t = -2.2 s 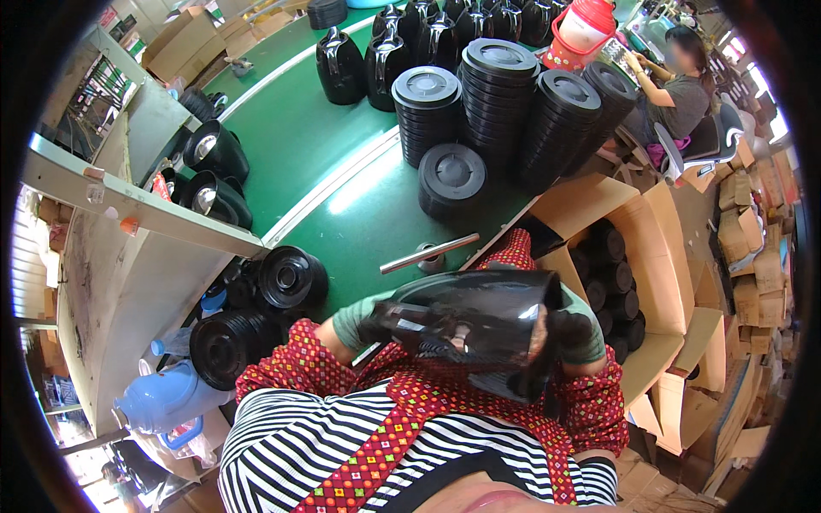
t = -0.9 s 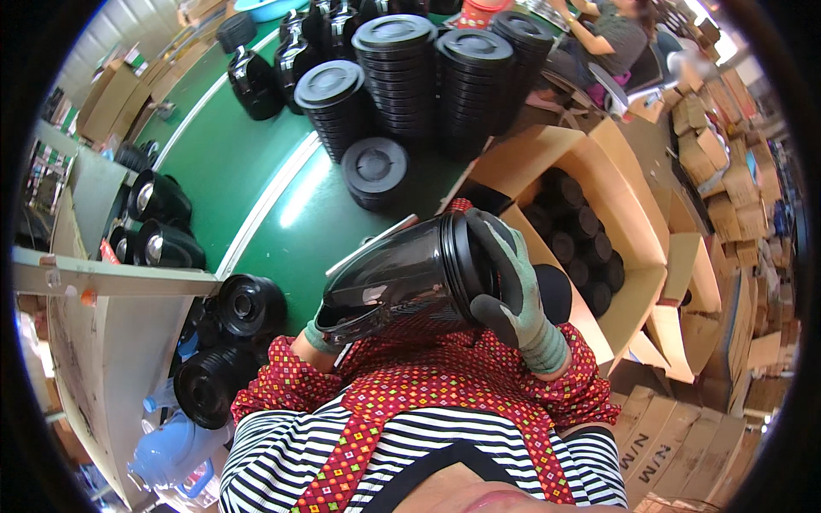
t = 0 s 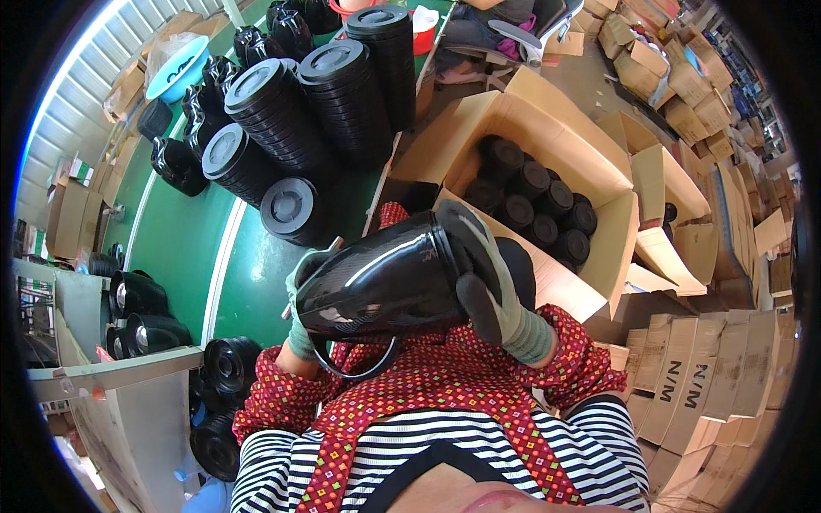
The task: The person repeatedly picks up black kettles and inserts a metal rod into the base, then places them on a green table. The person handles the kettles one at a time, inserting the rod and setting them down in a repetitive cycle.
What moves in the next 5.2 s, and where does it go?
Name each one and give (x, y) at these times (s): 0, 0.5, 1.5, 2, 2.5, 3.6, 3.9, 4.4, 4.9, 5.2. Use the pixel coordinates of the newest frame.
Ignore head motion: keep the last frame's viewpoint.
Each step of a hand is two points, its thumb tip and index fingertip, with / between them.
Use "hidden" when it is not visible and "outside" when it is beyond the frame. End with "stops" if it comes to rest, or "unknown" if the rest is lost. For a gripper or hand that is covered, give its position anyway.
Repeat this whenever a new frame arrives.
glossy black kettle: (382, 282) (397, 296) (398, 294) (395, 292) (407, 271) (449, 323) (467, 279) stops
round black kettle base: (457, 263) (474, 271) (482, 293) (473, 279) (486, 263) (444, 281) (462, 239) stops
metal T-handle wrench: (321, 260) (321, 260) (321, 260) (321, 260) hidden (322, 291) (394, 220) (462, 219) (471, 243) (465, 238)
left hand: (356, 287)/(350, 250) (349, 298)/(326, 256) (348, 283)/(344, 247) (343, 272)/(358, 249) (349, 277)/(350, 245) (300, 317)/(297, 294) (349, 270)/(357, 229) (535, 284)/(533, 260) (537, 283)/(534, 262) (538, 306)/(545, 275)
right hand: (455, 287)/(445, 215) (465, 243)/(436, 231) (483, 268)/(465, 211) (484, 282)/(450, 226) (486, 241)/(470, 213) (462, 282)/(461, 278) (467, 243)/(456, 215) (448, 223)/(430, 224) (443, 265)/(426, 258) (441, 252)/(425, 253)

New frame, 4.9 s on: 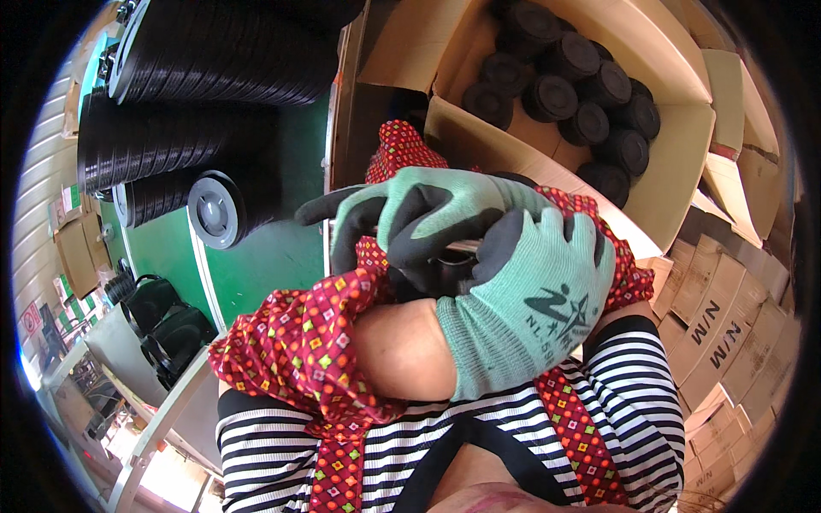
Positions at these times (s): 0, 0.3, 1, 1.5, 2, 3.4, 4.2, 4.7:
glossy black kettle: (417, 285) (417, 285) (417, 285) (417, 285) (417, 285) (137, 218) (138, 197) (138, 197)
glossy black kettle: (154, 303) (154, 303) (154, 303) (154, 303) (154, 303) (154, 303) (140, 275) (162, 352)
metal T-handle wrench: (459, 249) (438, 272) (433, 239) (434, 240) (338, 171) (292, 266) stops
left hand: (566, 293)/(569, 252) (552, 357)/(577, 304) (429, 298)/(404, 199) (404, 249)/(426, 193) (316, 217)/(306, 196) (157, 199)/(167, 203) (145, 260)/(140, 276) (209, 348)/(185, 347)
right hand: (423, 266)/(397, 259) (408, 271)/(388, 264) (442, 274)/(434, 205) (478, 271)/(457, 196) (495, 268)/(477, 192) (366, 219)/(356, 219) (349, 227)/(339, 229) (193, 335)/(175, 265)

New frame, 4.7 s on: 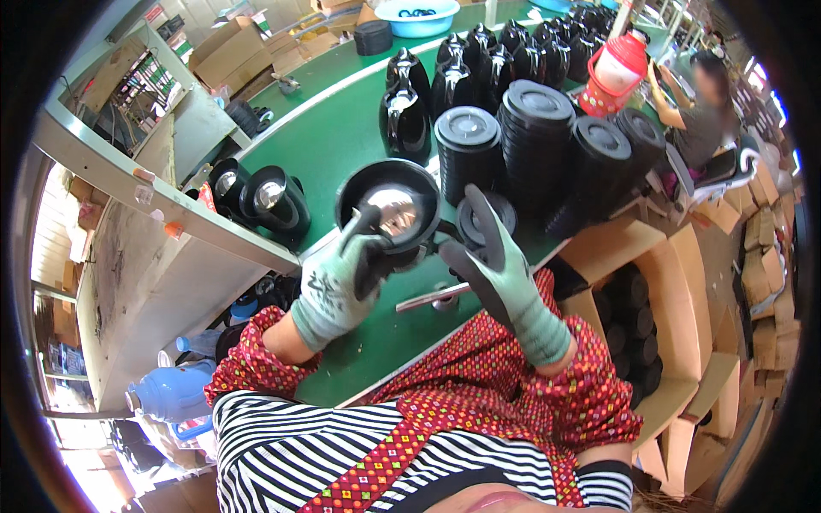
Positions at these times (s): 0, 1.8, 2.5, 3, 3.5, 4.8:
glossy black kettle: (389, 215) (474, 317) (540, 345) (546, 355) (534, 361) (544, 380)
round black kettle base: (485, 218) (545, 319) (609, 363) (623, 385) (589, 384) (599, 424)
left hand: (376, 265)/(379, 240) (471, 316)/(495, 301) (493, 342)/(498, 287) (502, 337)/(519, 317) (499, 339)/(512, 301) (524, 356)/(549, 338)
right hand: (448, 251)/(465, 207) (526, 353)/(551, 277) (615, 351)/(602, 308) (570, 419)/(622, 344) (602, 371)/(593, 338) (541, 463)/(600, 404)

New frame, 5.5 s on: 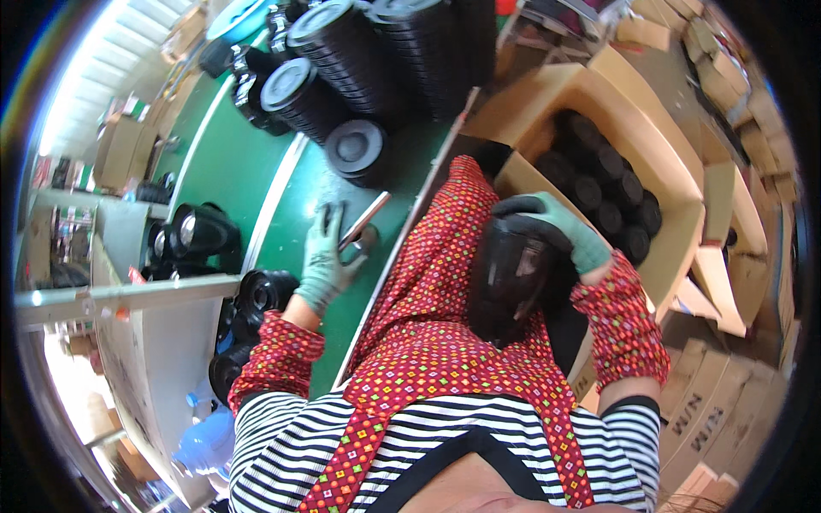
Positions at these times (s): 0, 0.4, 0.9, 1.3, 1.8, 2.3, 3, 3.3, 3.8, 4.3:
metal T-handle wrench: (358, 228) (411, 189) (559, 183) (545, 176) (548, 196) (526, 207) (562, 192) (528, 207) (534, 223) (447, 164)
left hand: (359, 253)/(341, 203) (381, 233)/(382, 197) (550, 210)/(565, 159) (599, 282)/(604, 246) (544, 224)/(547, 158) (509, 214)/(519, 194) (567, 232)/(585, 209) (604, 277)/(601, 252) (519, 260)/(513, 256) (400, 182)/(405, 166)
right hand: (509, 223)/(497, 213) (518, 212)/(515, 181) (521, 183)/(511, 167) (540, 206)/(523, 172) (534, 241)/(530, 197) (541, 253)/(541, 193) (506, 180)/(475, 170) (512, 202)/(486, 170) (537, 220)/(532, 203) (545, 168)/(535, 141)

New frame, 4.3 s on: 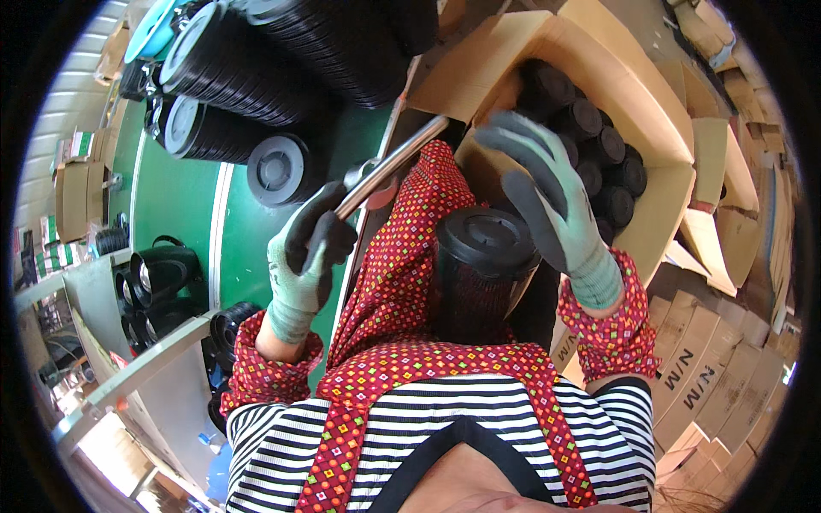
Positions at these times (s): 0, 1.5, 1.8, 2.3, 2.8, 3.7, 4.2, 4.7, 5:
glossy black kettle: (480, 290) (160, 143) (169, 112) (163, 117) stops
glossy black kettle: (164, 271) (164, 271) (164, 271) (165, 261) (183, 255) (288, 296) (289, 287) (295, 296) (331, 294)
round black kettle base: (276, 171) (276, 171) (276, 171) (276, 171) (276, 171) (276, 171) (293, 157) (332, 275) (380, 301)
metal T-handle wrench: (382, 173) (309, 238) stops
left hand: (327, 217)/(334, 187) (167, 146)/(171, 147) (178, 113)/(178, 121) (186, 257)/(161, 260) (224, 290)/(202, 280) (294, 296)/(303, 244) (306, 287)/(292, 257) (285, 272)/(318, 233) (327, 253)/(361, 229)
right hand: (499, 183)/(486, 143) (383, 253)/(371, 235) (382, 258)/(365, 240) (380, 258)/(366, 240) (252, 257)/(266, 174) (282, 239)/(289, 193) (294, 185)/(293, 122) (358, 324)/(350, 207) (412, 348)/(386, 236)

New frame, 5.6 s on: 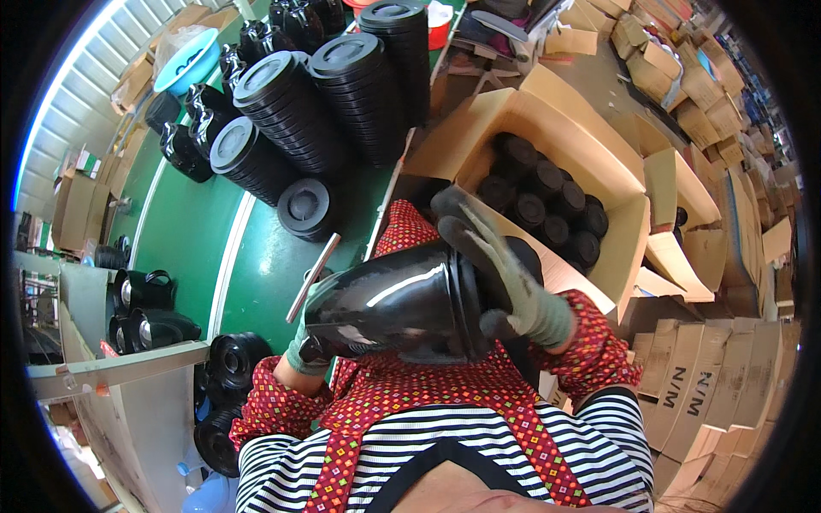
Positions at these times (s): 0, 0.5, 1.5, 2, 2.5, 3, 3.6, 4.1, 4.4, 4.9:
glossy black kettle: (389, 305) (400, 269) (407, 268) (391, 306) (466, 268) (461, 318) (467, 252) stops
round black kettle base: (472, 305) (493, 261) (489, 263) (466, 316) (513, 214) (461, 267) (467, 234) stops
metal T-handle wrench: (314, 277) (314, 277) (314, 277) (314, 277) (314, 277) (311, 272) (445, 222) (461, 232) (464, 233) (469, 233)
left hand: (349, 296)/(358, 272) (356, 276)/(340, 240) (358, 254)/(355, 232) (405, 307)/(416, 277) (427, 317)/(419, 282) (300, 303)/(294, 268) (426, 269)/(424, 206) (536, 274)/(538, 237) (508, 299)/(508, 277) (446, 271)/(453, 219)
right hand: (484, 334)/(442, 224) (491, 230)/(454, 210) (483, 234)/(463, 214) (452, 375)/(427, 288) (515, 189)/(484, 190) (449, 248)/(458, 246) (455, 201)/(436, 182) (447, 243)/(433, 217) (454, 251)/(444, 218) (472, 267)/(471, 221)

